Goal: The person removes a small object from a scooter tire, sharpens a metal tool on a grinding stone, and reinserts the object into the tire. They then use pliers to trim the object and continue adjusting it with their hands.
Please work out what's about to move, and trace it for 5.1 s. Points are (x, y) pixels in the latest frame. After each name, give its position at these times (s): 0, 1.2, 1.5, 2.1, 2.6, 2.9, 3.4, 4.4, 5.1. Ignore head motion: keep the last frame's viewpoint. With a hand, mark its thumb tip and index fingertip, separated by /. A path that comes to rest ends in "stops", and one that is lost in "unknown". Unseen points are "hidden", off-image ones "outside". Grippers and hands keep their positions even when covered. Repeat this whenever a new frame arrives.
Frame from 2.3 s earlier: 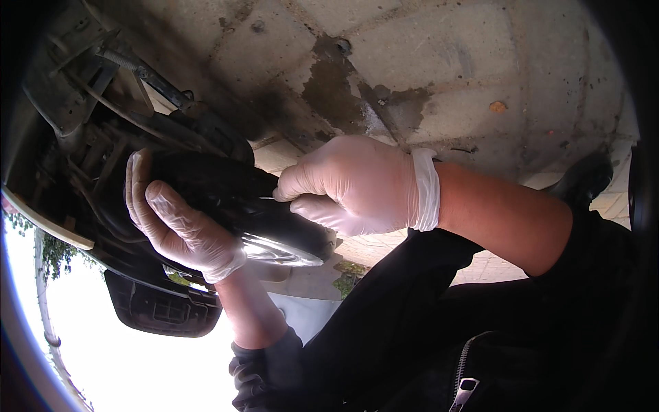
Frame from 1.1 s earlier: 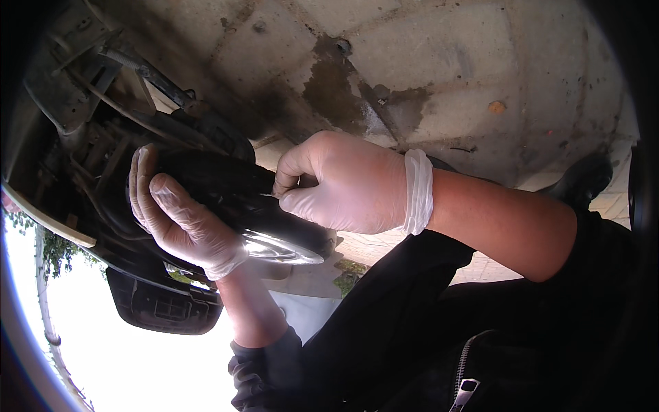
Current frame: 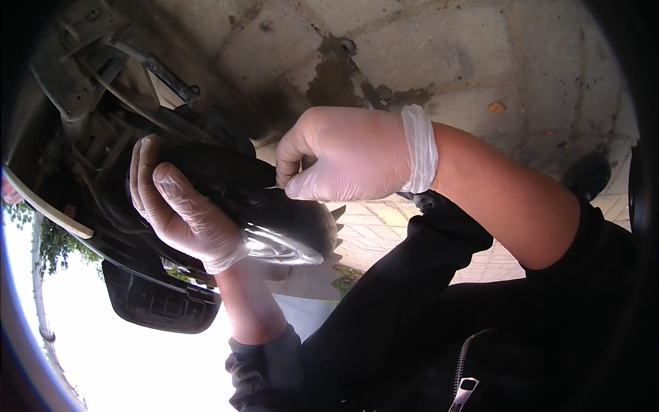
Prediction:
right hand: (295, 192)/(296, 190) (284, 203)/(280, 198) (291, 197)/(285, 191) (296, 187)/(293, 187) (298, 202)/(284, 188) (295, 200)/(288, 191) (296, 196)/(296, 193) (285, 201)/(286, 198) (290, 198)/(290, 194)

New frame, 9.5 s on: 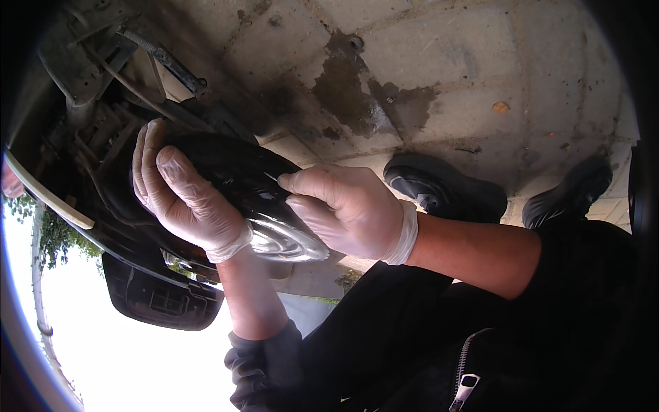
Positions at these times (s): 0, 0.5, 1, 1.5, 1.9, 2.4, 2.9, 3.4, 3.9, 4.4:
thin metal pick: (272, 177) (274, 178) (287, 180) (277, 178) (276, 176) stops
right hand: (292, 204)/(287, 185) (293, 204)/(288, 185) (303, 208)/(297, 189) (296, 198)/(294, 182) (298, 196)/(301, 187) (301, 199)/(289, 180) (299, 198)/(281, 178) (303, 196)/(282, 178) (301, 192)/(283, 175) (295, 196)/(289, 173)

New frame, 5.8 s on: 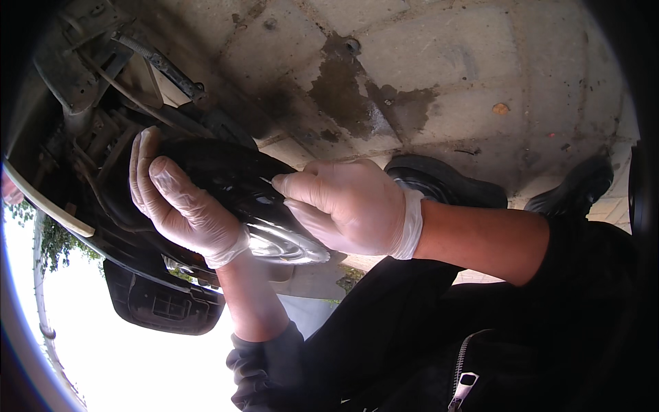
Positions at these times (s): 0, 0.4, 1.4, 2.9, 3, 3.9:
thin metal pick: (267, 180) (265, 183) (338, 226) hidden hidden hidden
left hand: (154, 162)/(150, 134) (149, 169)/(148, 139) (175, 151)/(148, 138) unknown
right hand: (293, 204)/(295, 196) (290, 206)/(281, 191) (378, 254)/(366, 204) unknown

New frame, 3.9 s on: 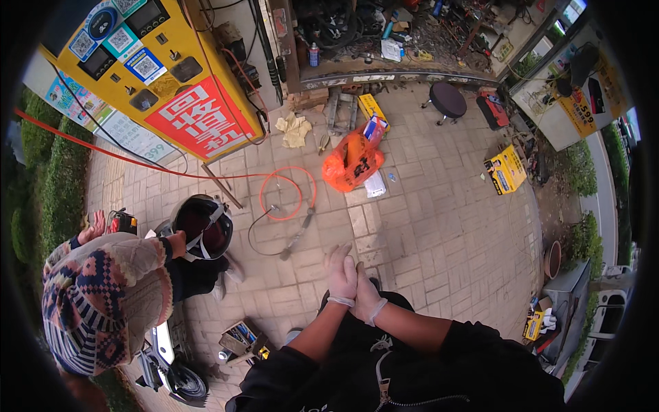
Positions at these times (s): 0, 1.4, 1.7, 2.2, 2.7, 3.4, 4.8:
yellow-handled cutting pliers: hidden (317, 163) (347, 249) (362, 390) outside (264, 410) (210, 374)
left hand: (351, 257)/(347, 244) (352, 193)/(354, 188) (364, 258)/(354, 246) (393, 403)/(378, 393) outside outside (196, 388)/(187, 375)
right hand: (357, 260)/(332, 269) (323, 166)/(323, 163) (358, 248)/(354, 249) (370, 389)/(364, 383) outside outside/(276, 410) (212, 379)/(213, 376)

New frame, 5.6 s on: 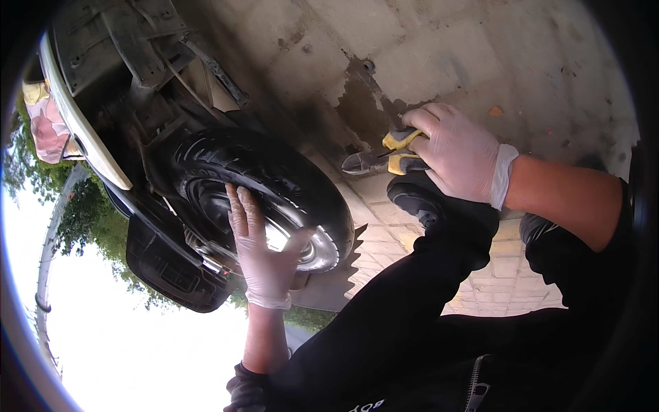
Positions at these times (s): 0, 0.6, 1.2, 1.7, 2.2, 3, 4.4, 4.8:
yellow-handled cutting pliers: (393, 153) (361, 148) (356, 151) (345, 152) (338, 148) (331, 140) (327, 135) (332, 134)
left hand: (307, 231)/(242, 184) (315, 243)/(246, 196) (317, 243)/(243, 196) (320, 248)/(257, 200) (321, 248)/(257, 198) (321, 246)/(258, 197) (320, 241)/(257, 193) (321, 241)/(258, 193)
right hand: (425, 158)/(423, 146) (399, 150)/(396, 142) (395, 153)/(394, 144) (384, 150)/(387, 137) (372, 135)/(375, 124) (358, 117)/(352, 102) (361, 122)/(363, 112) (360, 121)/(364, 115)

